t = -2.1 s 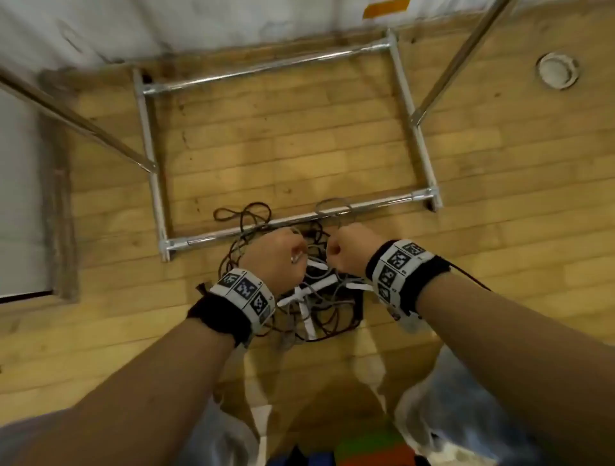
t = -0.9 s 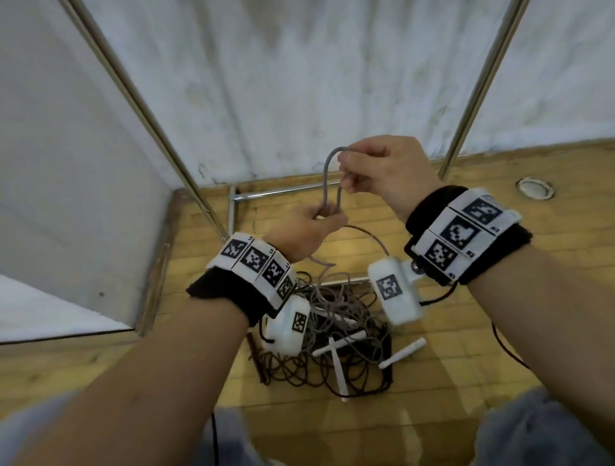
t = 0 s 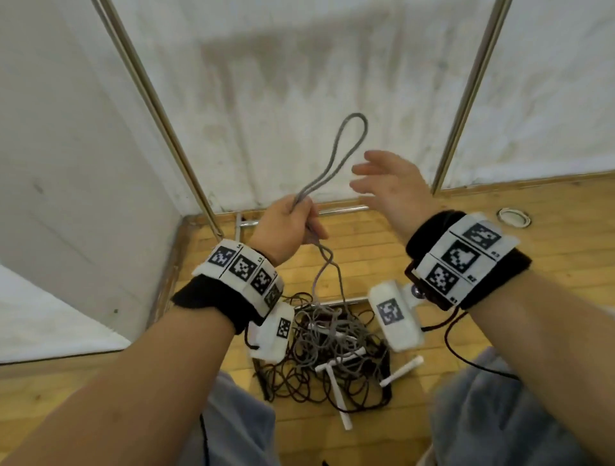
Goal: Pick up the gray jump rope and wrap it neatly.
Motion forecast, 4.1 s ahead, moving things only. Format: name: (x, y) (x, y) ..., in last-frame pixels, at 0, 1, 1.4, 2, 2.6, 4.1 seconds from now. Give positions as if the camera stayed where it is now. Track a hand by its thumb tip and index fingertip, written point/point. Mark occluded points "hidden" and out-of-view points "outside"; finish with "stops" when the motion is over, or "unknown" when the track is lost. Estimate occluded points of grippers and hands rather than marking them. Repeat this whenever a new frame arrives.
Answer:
gray jump rope with white handles: (320, 245) (329, 217) (332, 200) (336, 217) (319, 212) (360, 210)
left hand: (307, 197)/(317, 216) (257, 163)/(275, 170) (359, 207)/(357, 212) (326, 185)/(334, 195) (259, 164)/(269, 164) (332, 238)/(343, 208)
right hand: (350, 181)/(354, 158) (320, 219)/(326, 231) (328, 165)/(325, 171) (349, 203)/(341, 195) (318, 222)/(319, 240) (392, 153)/(391, 160)

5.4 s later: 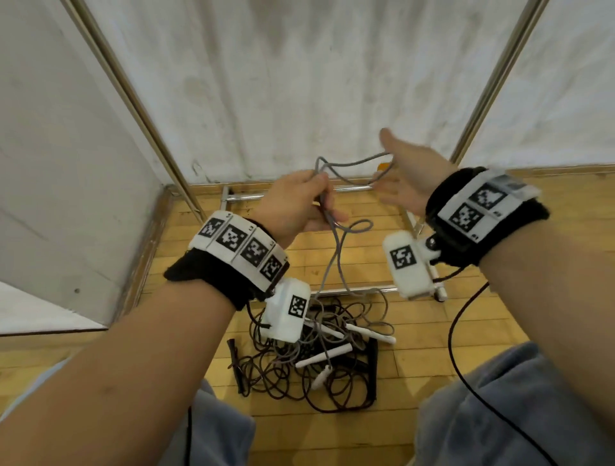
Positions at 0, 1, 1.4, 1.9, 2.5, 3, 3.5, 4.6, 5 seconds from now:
gray jump rope with white handles: (336, 226) (340, 226) (345, 235) (324, 224) (355, 212) (306, 215) (309, 218) (327, 205) (335, 206)
left hand: (324, 171)/(331, 187) (341, 227)/(347, 220) (325, 180)/(332, 189) (296, 154)/(300, 154) (359, 210)/(351, 217) (281, 150)/(290, 160) (296, 170)/(301, 172) (340, 212)/(338, 216) (332, 206)/(326, 225)
right hand: (377, 130)/(372, 157) (346, 155)/(338, 163) (326, 217)/(319, 209) (318, 197)/(336, 232) (360, 113)/(358, 149) (309, 219)/(314, 240) (341, 161)/(337, 178) (335, 177)/(331, 185) (363, 132)/(369, 162)

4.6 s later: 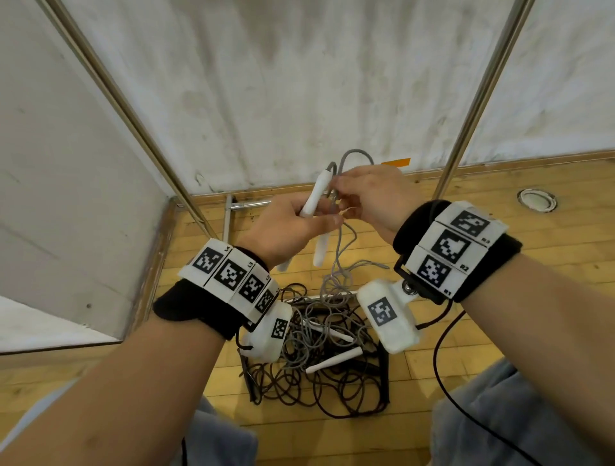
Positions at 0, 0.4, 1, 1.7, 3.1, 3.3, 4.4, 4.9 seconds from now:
gray jump rope with white handles: (325, 211) (333, 211) (326, 188) (319, 149) (326, 185) (331, 208) (325, 163) (282, 157)
left hand: (338, 217)/(336, 221) (329, 212)/(325, 231) (314, 216)/(312, 217) (298, 153)/(304, 151) (308, 207)/(303, 211) (306, 230)/(299, 233) (299, 191)/(292, 202) (289, 164)/(283, 173)
right hand: (331, 182)/(327, 191) (356, 136)/(365, 166) (342, 131)/(353, 177) (347, 148)/(348, 176) (352, 133)/(334, 160) (344, 150)/(345, 177) (365, 111)/(359, 164) (312, 199)/(303, 216)

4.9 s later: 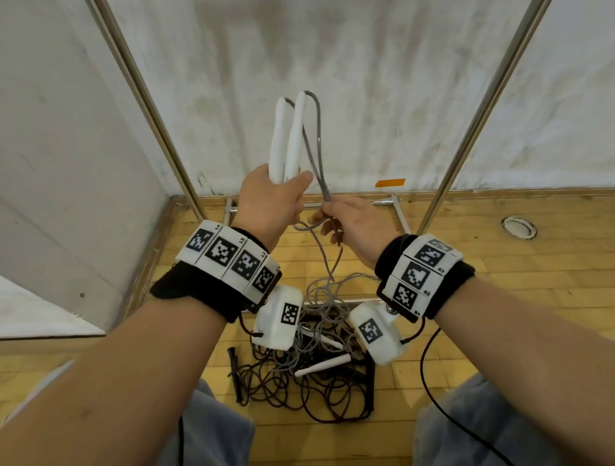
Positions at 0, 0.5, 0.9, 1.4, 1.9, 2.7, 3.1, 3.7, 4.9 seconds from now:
gray jump rope with white handles: (300, 163) (285, 162) (290, 164) (231, 156) (288, 198) (343, 230) (346, 202) (303, 185) (314, 225)
left hand: (306, 170)/(300, 178) (289, 159)/(291, 163) (296, 161)/(303, 166) (238, 147)/(238, 155) (275, 199)/(261, 205) (306, 250)/(319, 240) (321, 229)/(332, 224) (298, 204)/(297, 195) (288, 233)/(280, 224)
right hand: (322, 204)/(314, 218) (319, 202)/(310, 220) (296, 219)/(297, 248) (310, 239)/(312, 248) (333, 197)/(338, 218) (347, 188)/(372, 204) (359, 202)/(365, 210) (310, 217)/(323, 256) (332, 229)/(352, 242)

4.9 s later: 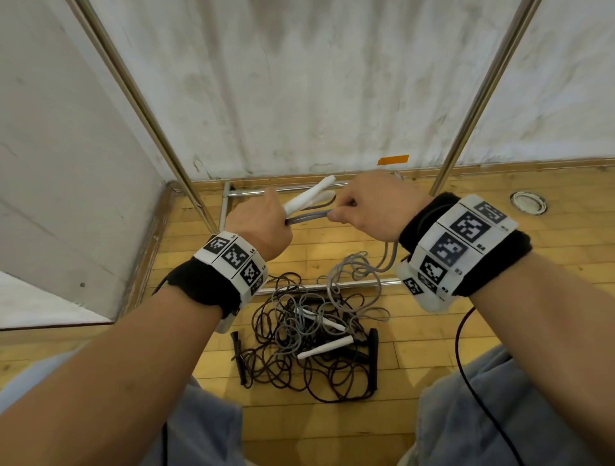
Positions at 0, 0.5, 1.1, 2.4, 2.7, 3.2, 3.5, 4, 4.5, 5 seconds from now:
gray jump rope with white handles: (307, 207) (336, 219) (319, 170) (298, 196) (307, 204) (328, 220) (337, 207) (314, 167) (305, 159) (297, 168)
left hand: (282, 217)/(273, 207) (307, 228)/(305, 231) (313, 191)/(305, 187) (277, 206)/(274, 198) (287, 219)/(283, 210) (304, 233)/(300, 231) (311, 220)/(307, 220) (320, 184)/(303, 183) (308, 179)/(291, 174) (297, 176)/(288, 162)
right hand: (326, 210)/(348, 224) (342, 181)/(386, 189) (312, 183)/(340, 222) (290, 215)/(318, 237) (289, 233)/(315, 249) (327, 178)/(350, 191) (343, 167)/(371, 192) (312, 174)/(330, 221) (314, 184)/(312, 214) (316, 206)/(307, 219)

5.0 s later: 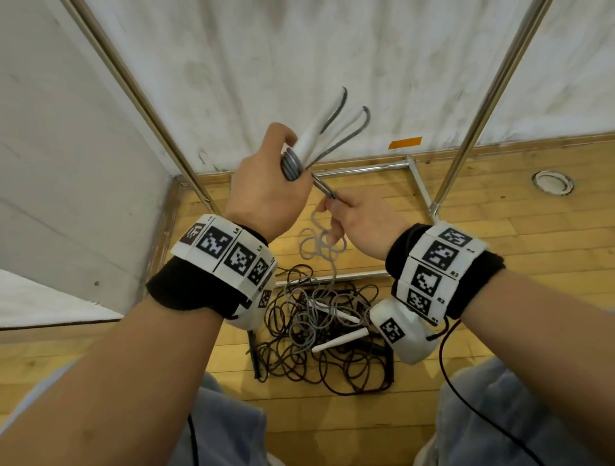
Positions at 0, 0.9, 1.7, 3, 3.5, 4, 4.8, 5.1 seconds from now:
gray jump rope with white handles: (306, 159) (331, 215) (352, 189) (297, 126) (304, 193) (350, 226) (325, 163) (310, 153)
left hand: (306, 168)/(296, 152) (325, 218)/(313, 221) (347, 208)/(337, 196) (296, 134)/(281, 118) (291, 206)/(286, 185) (357, 235)/(330, 234) (329, 154)/(308, 171) (309, 140)/(305, 140)
right hand: (327, 199)/(319, 213) (338, 184)/(345, 211) (353, 182)/(352, 190) (332, 172)/(336, 182) (332, 199)/(337, 209) (337, 186)/(371, 201) (331, 171)/(332, 197) (325, 176)/(321, 195)

